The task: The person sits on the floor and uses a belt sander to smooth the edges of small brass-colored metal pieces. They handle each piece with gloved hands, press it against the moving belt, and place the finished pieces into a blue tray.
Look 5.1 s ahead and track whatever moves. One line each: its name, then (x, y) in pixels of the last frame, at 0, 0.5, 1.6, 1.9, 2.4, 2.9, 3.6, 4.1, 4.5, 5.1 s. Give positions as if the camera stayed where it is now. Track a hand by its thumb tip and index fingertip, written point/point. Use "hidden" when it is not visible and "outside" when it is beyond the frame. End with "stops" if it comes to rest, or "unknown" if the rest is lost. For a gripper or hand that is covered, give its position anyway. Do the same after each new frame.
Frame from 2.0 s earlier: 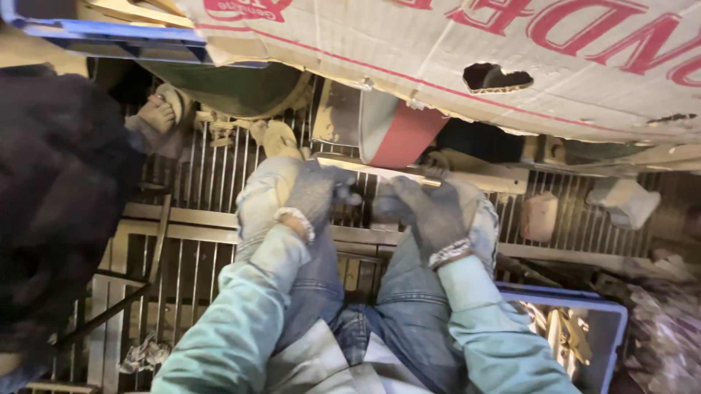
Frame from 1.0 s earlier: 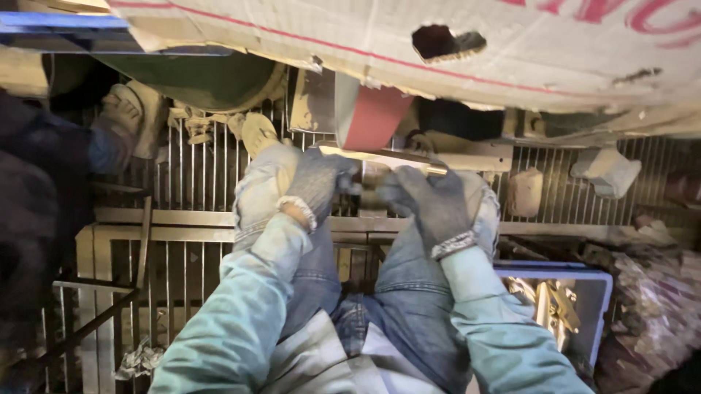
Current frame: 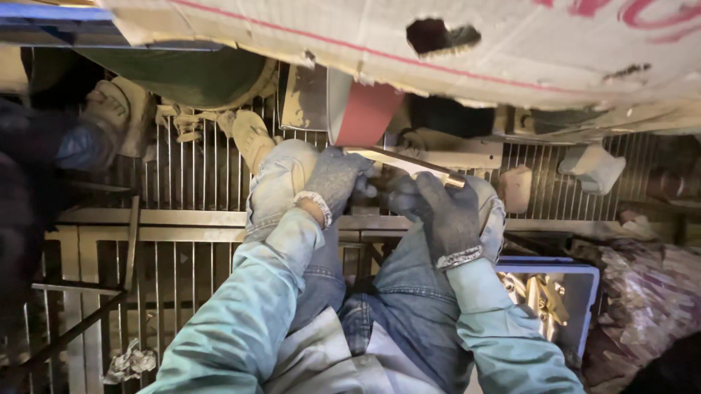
brass handle piece: (403, 165) (295, 160) (296, 158) (342, 159) (365, 166) (293, 157) (402, 174) (413, 255) (400, 211) (374, 159)
small worn cloth pad: hidden hidden hidden hidden hidden hidden hidden (353, 230) (337, 190) hidden
left hand: (368, 164)/(367, 170) (267, 166)/(267, 170) (266, 163)/(267, 169) (310, 159)/(314, 168) (332, 167)/(333, 172) (265, 160)/(265, 166) (368, 172)/(369, 183) (373, 279)/(381, 236) (361, 223)/(363, 200) (340, 165)/(340, 167)
right hand: (422, 176)/(417, 173) (321, 165)/(321, 170) (319, 162)/(320, 171) (366, 166)/(360, 171) (386, 174)/(380, 182) (318, 161)/(317, 167) (428, 187)/(418, 188) (437, 283)/(437, 238) (422, 237)/(427, 205) (390, 169)/(389, 171)

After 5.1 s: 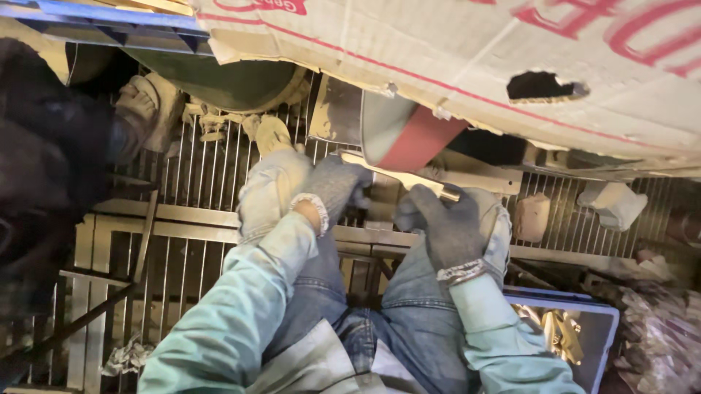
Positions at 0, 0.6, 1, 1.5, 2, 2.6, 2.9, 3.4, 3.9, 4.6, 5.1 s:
brass handle piece: (400, 176) (341, 165) (401, 180) (380, 234) (144, 18) hidden hidden hidden hidden hidden hidden
brass handle piece: hidden hidden hidden hidden hidden (492, 365) (492, 365) (495, 361) (477, 346) (432, 217) (395, 173)
small worn cloth pad: hidden hidden hidden (330, 211) (157, 74) (352, 216) (352, 223) (366, 245) (427, 282) (377, 186) hidden
left hand: (364, 179)/(363, 181) (309, 168)/(305, 172) (364, 181)/(362, 189) (326, 197)/(343, 209) (111, 59)/(144, 57) (360, 223)/(368, 221) (353, 230)/(360, 219) (368, 250)/(376, 243) (434, 281)/(441, 283) (394, 216)/(402, 197) (362, 175)/(364, 175)
right hand: (418, 188)/(415, 189) (360, 174)/(358, 182) (421, 195)/(413, 196) (397, 265)/(405, 231) (367, 247)/(369, 225) (519, 282)/(520, 270) (533, 357)/(529, 355) (477, 369)/(476, 366) (465, 382)/(472, 325) (445, 236)/(457, 206) (412, 188)/(414, 177)

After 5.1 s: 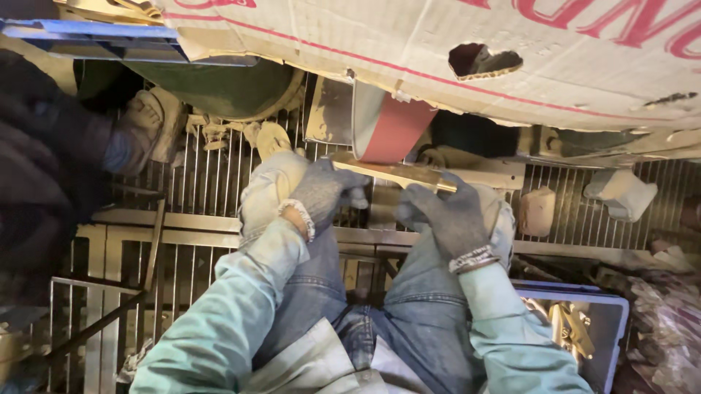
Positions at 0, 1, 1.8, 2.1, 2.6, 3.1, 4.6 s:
brass handle piece: (394, 174) (431, 195) (454, 192) (402, 168) (335, 158) (447, 180) (410, 177)
left hand: (362, 177)/(365, 178) (398, 185)/(393, 185) (410, 189)/(411, 187) (367, 169)/(367, 174) (301, 166)/(303, 169) (404, 182)/(404, 187) (374, 189)/(379, 190)
right hand: (413, 188)/(415, 177) (445, 203)/(441, 196) (470, 212)/(468, 197) (423, 182)/(419, 174) (357, 168)/(356, 168) (463, 196)/(459, 188) (431, 187)/(429, 181)

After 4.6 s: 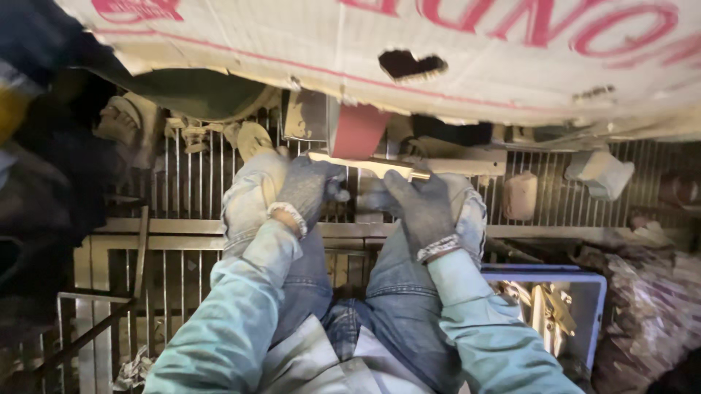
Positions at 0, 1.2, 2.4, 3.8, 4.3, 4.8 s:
brass handle piece: (368, 166) (371, 166) (376, 168) (396, 180) (391, 242) (241, 161)
small worn cloth pad: hidden hidden hidden hidden (335, 227) (187, 161)
left hand: (340, 180)/(345, 181) (336, 183)/(340, 182) (339, 185)/(341, 187) (362, 175)/(361, 184) (325, 221)/(355, 221) (140, 136)/(193, 149)
right hand: (389, 176)/(390, 169) (392, 175)/(388, 171) (393, 176)/(389, 177) (419, 191)/(411, 193) (407, 266)/(416, 229) (355, 240)/(360, 219)

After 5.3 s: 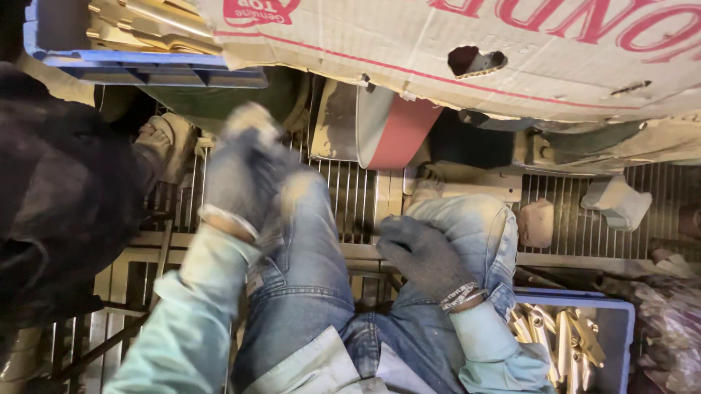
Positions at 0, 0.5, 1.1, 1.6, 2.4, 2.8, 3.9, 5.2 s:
brass handle piece: hidden hidden hidden (552, 342) (417, 202) (400, 178) (413, 186) (372, 167)
small worn cloth pad: (250, 124) (352, 230) (350, 234) (404, 264) (360, 183) hidden hidden hidden
left hand: (253, 124)/(257, 105) (359, 238)/(365, 226) (354, 241)/(360, 236) (412, 263)/(418, 261) (385, 205)/(388, 188) (366, 180)/(367, 181) (383, 184)/(376, 189) (341, 169)/(338, 172)
right hand: (380, 247)/(381, 232) (490, 288)/(498, 272) (516, 356)/(529, 351) (556, 368)/(520, 338) (439, 224)/(440, 200) (420, 190)/(422, 182) (435, 195)/(431, 189) (394, 175)/(390, 175)

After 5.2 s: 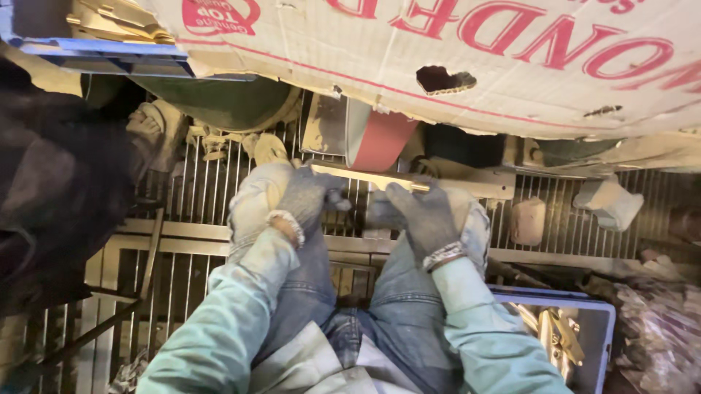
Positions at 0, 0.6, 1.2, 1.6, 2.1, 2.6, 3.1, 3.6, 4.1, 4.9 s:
brass handle piece: (369, 177) (369, 184) (366, 185) (327, 183) (420, 196) (317, 182) (398, 192) (374, 186) (338, 183) (345, 179)
left hand: (338, 177)/(335, 180) (339, 196)/(342, 192) (335, 195)/(340, 195) (298, 186)/(299, 194) (384, 205)/(387, 210) (288, 188)/(289, 193) (363, 197)/(365, 197) (342, 193)/(345, 196) (311, 195)/(313, 199) (316, 186)/(318, 191)
right hand: (391, 187)/(387, 186) (393, 198)/(388, 194) (392, 199)/(397, 192) (353, 191)/(350, 189) (442, 211)/(438, 206) (342, 189)/(338, 195) (423, 205)/(418, 202) (397, 193)/(390, 197) (363, 191)/(361, 196) (369, 191)/(364, 192)

